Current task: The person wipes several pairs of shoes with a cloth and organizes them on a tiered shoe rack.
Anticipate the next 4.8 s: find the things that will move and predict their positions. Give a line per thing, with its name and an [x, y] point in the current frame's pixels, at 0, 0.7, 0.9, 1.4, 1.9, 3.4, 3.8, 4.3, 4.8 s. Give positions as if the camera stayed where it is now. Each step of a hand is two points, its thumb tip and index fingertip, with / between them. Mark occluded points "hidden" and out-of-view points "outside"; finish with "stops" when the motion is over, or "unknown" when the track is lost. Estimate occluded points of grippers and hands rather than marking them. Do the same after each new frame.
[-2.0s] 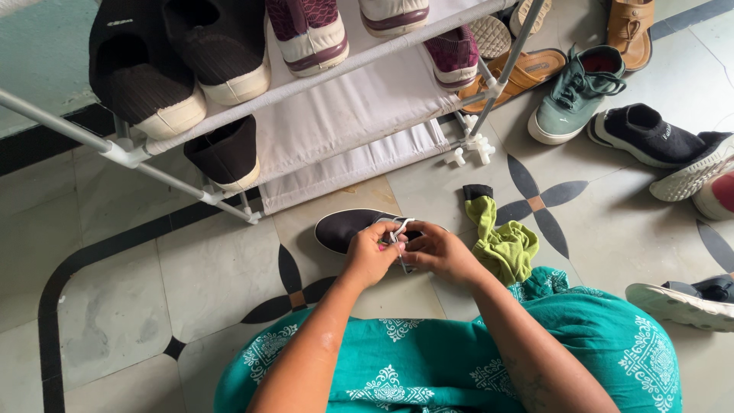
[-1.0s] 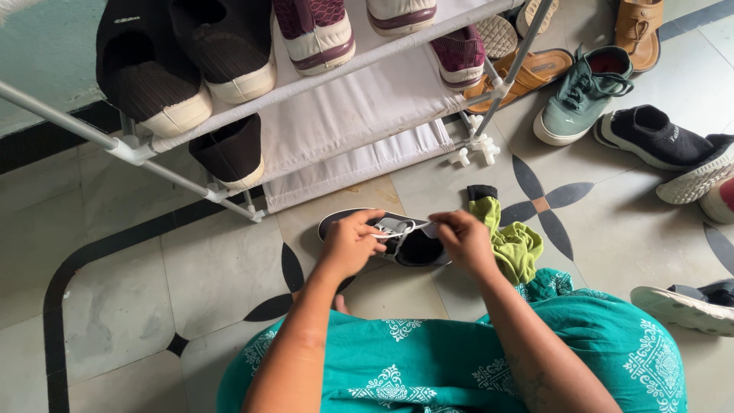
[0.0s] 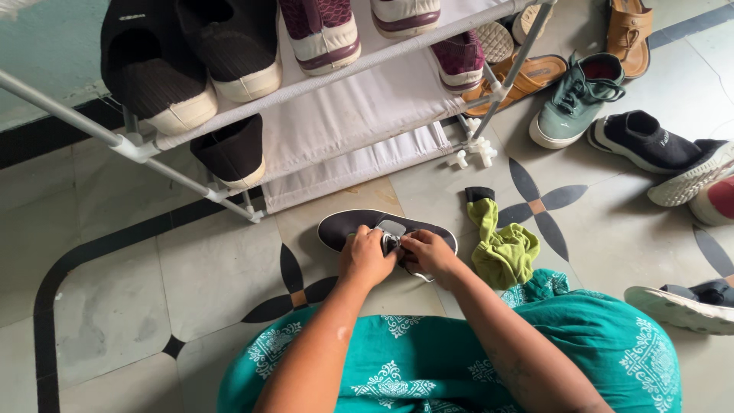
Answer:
dark sneaker with white laces: [388, 237] [387, 225] [395, 231] [398, 231] [399, 229] stops
left hand: [396, 256]/[382, 237] [387, 250]/[388, 221] [384, 246]/[393, 224] [387, 248]/[395, 227] [387, 249]/[393, 212] [399, 237]/[396, 233] [400, 231]/[395, 226] [399, 237]/[401, 222] [398, 230]/[397, 226]
right hand: [403, 236]/[400, 243] [429, 219]/[417, 219] [437, 223]/[428, 220] [415, 231]/[416, 221] [415, 236]/[426, 227] [425, 228]/[425, 214] [426, 228]/[422, 211] [433, 228]/[425, 209] [418, 243]/[426, 209]

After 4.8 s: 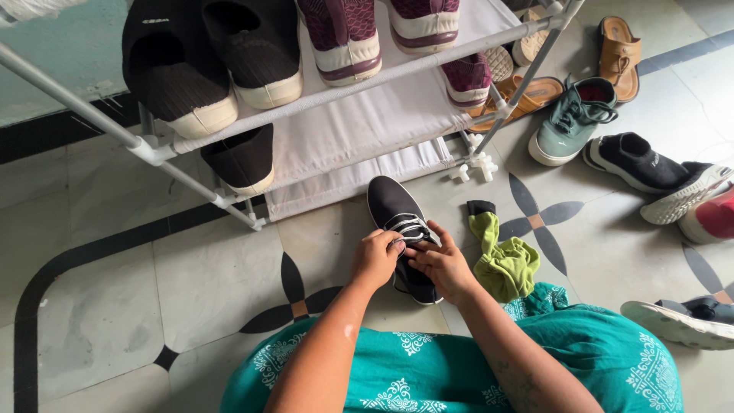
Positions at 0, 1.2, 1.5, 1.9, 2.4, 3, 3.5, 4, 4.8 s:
dark sneaker with white laces: [406, 237] [410, 239] [410, 239] [410, 238] [409, 239] [432, 240] [434, 251] [443, 250] [443, 240]
left hand: [402, 243]/[401, 238] [373, 230]/[373, 232] [387, 235]/[384, 223] [396, 251]/[404, 232] [398, 249]/[402, 242] [420, 252]/[424, 239] [424, 258]/[433, 238] [421, 251]/[427, 228] [435, 247]/[441, 231]
right hand: [422, 255]/[428, 223] [446, 238]/[448, 223] [434, 253]/[436, 235] [428, 246]/[419, 229] [437, 243]/[427, 233] [458, 262]/[455, 248] [455, 262]/[454, 244] [456, 252]/[444, 222] [461, 245]/[453, 219]

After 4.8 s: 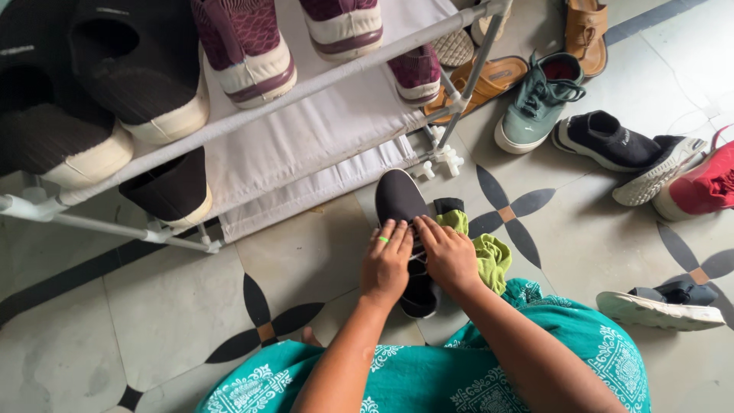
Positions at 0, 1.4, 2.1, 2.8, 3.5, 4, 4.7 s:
left hand: [403, 250]/[407, 232] [383, 245]/[379, 246] [376, 244]/[373, 244] [389, 260]/[397, 232] [400, 245]/[399, 219] [408, 251]/[410, 231] [415, 250]/[415, 218]
right hand: [430, 245]/[419, 218] [425, 251]/[429, 229] [445, 245]/[452, 244] [426, 250]/[415, 222] [422, 244]/[416, 218] [422, 240]/[417, 217] [429, 247]/[421, 217]

